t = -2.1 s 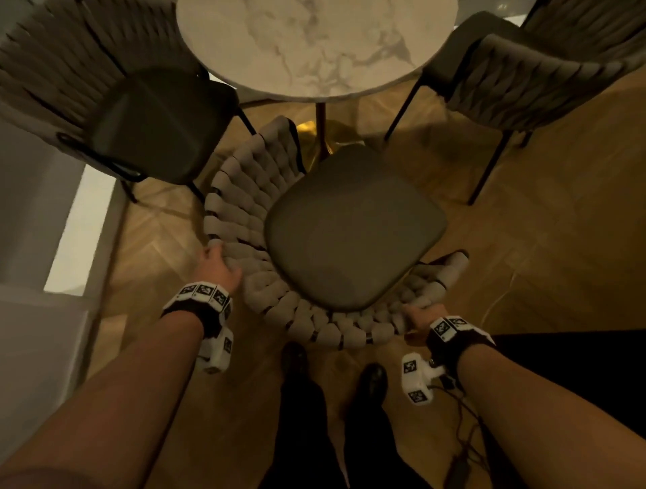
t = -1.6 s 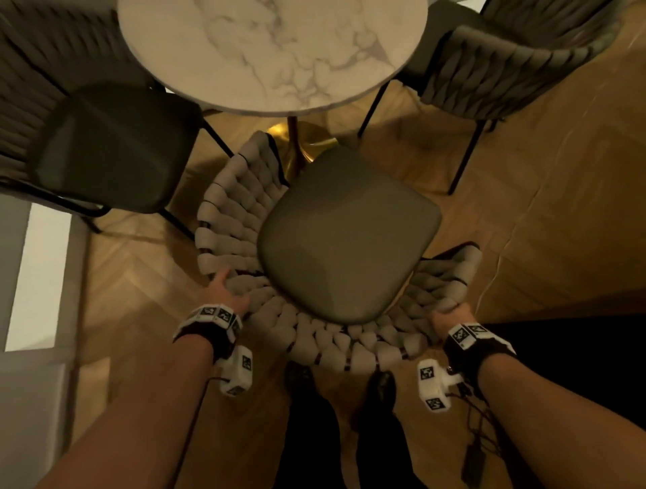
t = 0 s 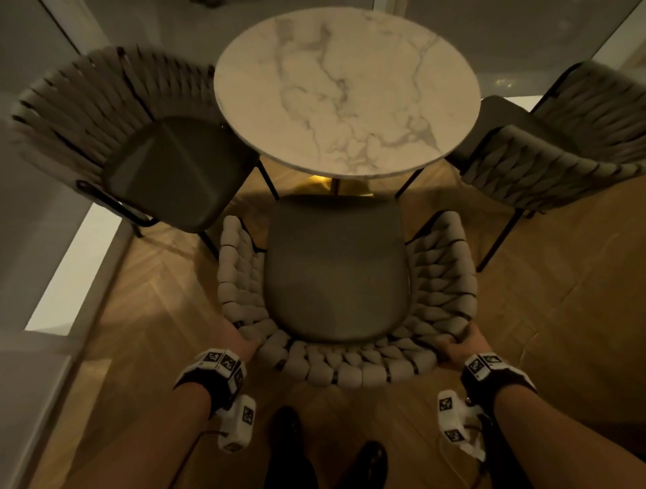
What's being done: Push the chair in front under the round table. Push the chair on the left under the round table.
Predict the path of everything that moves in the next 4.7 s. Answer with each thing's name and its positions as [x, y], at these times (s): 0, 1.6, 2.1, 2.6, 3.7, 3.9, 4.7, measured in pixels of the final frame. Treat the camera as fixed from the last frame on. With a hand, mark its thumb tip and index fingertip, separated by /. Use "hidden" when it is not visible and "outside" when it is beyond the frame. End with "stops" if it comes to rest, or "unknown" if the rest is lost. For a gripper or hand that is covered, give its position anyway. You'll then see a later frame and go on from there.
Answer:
grey woven-back chair: [340, 292] [249, 190] stops
grey woven-back chair: [146, 156] [146, 156] [146, 156] [146, 156] [122, 119] [126, 118] [137, 108]

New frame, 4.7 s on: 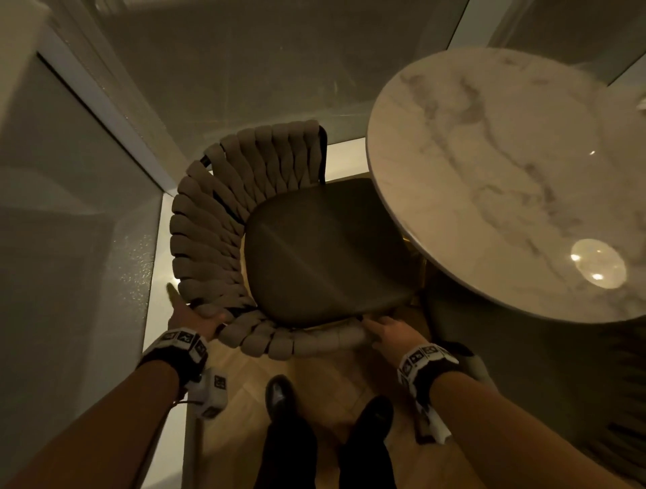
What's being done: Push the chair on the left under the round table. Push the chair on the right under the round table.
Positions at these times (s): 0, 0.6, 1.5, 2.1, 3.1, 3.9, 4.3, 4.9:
grey woven-back chair: [288, 247] [297, 233] outside stops
left hand: [237, 315]/[174, 285] [233, 289]/[189, 258] unknown
right hand: [374, 342]/[361, 317] [374, 322]/[365, 300] unknown

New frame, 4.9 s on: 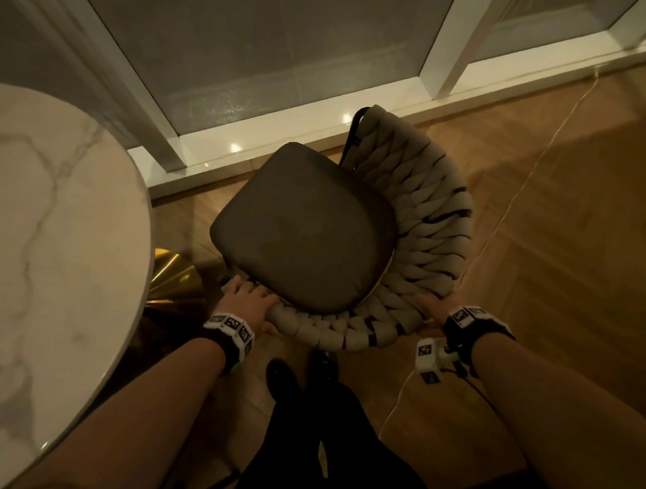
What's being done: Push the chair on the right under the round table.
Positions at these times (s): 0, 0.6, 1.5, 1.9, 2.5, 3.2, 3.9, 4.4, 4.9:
grey woven-back chair: [348, 237] [319, 235] [275, 215] [261, 217] [256, 214] [266, 207] [249, 215] [251, 231] [250, 235]
left hand: [278, 328]/[279, 294] [304, 347]/[290, 322] [276, 325]/[275, 299] [264, 315]/[259, 302] [234, 312]/[235, 317] [286, 298]/[259, 328] [275, 303]/[234, 354] [273, 317]/[227, 366] [254, 333]/[212, 372]
right hand: [410, 297]/[429, 301] [401, 249]/[416, 236] [362, 216]/[368, 203] [363, 213]/[376, 220] [313, 145]/[318, 148] [314, 129]/[322, 129] [289, 135]/[304, 129] [299, 145]/[308, 138] [309, 155]/[310, 146]

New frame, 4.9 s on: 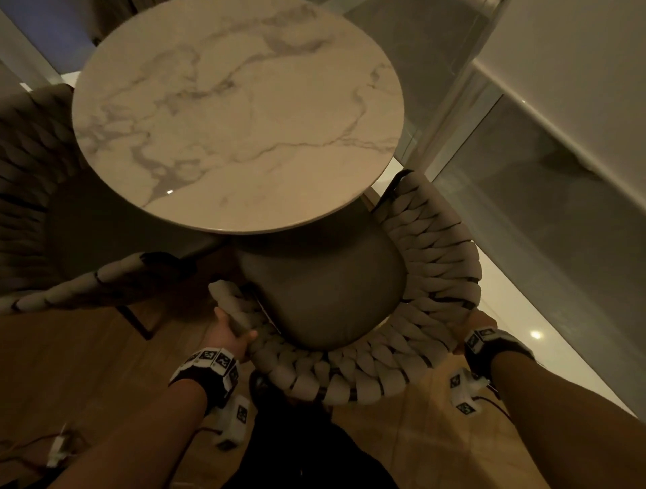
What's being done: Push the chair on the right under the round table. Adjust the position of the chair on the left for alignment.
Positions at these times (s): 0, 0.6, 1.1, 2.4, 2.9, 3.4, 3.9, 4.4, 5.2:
grey woven-back chair: [76, 222] [76, 222] outside [35, 199] [60, 214] [70, 216] [92, 205] stops
grey woven-back chair: [348, 292] [353, 292] [329, 300] stops
left hand: [253, 331]/[215, 304] [232, 325]/[216, 304] outside outside outside outside outside outside outside
right hand: [451, 331]/[463, 327] [442, 315]/[457, 310] [139, 280]/[132, 289] [116, 256]/[138, 271] [116, 255]/[142, 275] [110, 250]/[120, 269] [12, 196]/outside outside [56, 19]/[80, 19]

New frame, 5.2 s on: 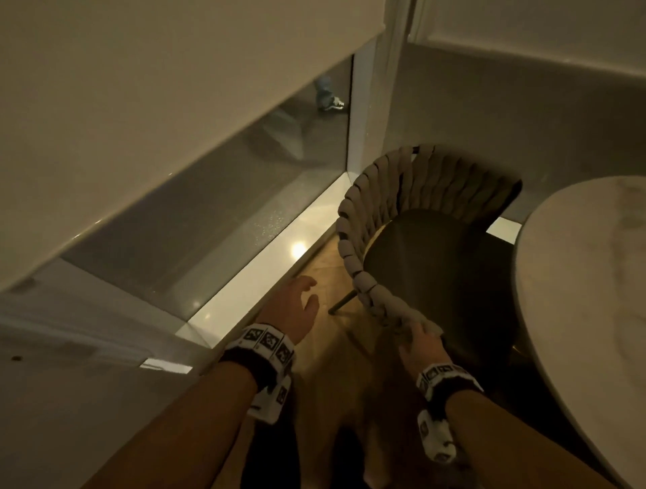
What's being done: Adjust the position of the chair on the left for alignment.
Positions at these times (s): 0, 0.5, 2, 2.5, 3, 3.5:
grey woven-back chair: [429, 247] [414, 232] [423, 232] [431, 227] [430, 230] [431, 233]
left hand: [316, 295]/[316, 280] [346, 223]/[333, 205] [360, 226]/[349, 218] [360, 214]/[350, 198] [353, 221]/[341, 211] [349, 233]/[342, 218]
right hand: [401, 345]/[407, 324] [404, 316]/[417, 302] [429, 335]/[439, 318] [440, 336]/[439, 312] [439, 342]/[441, 318] [449, 362]/[453, 354]

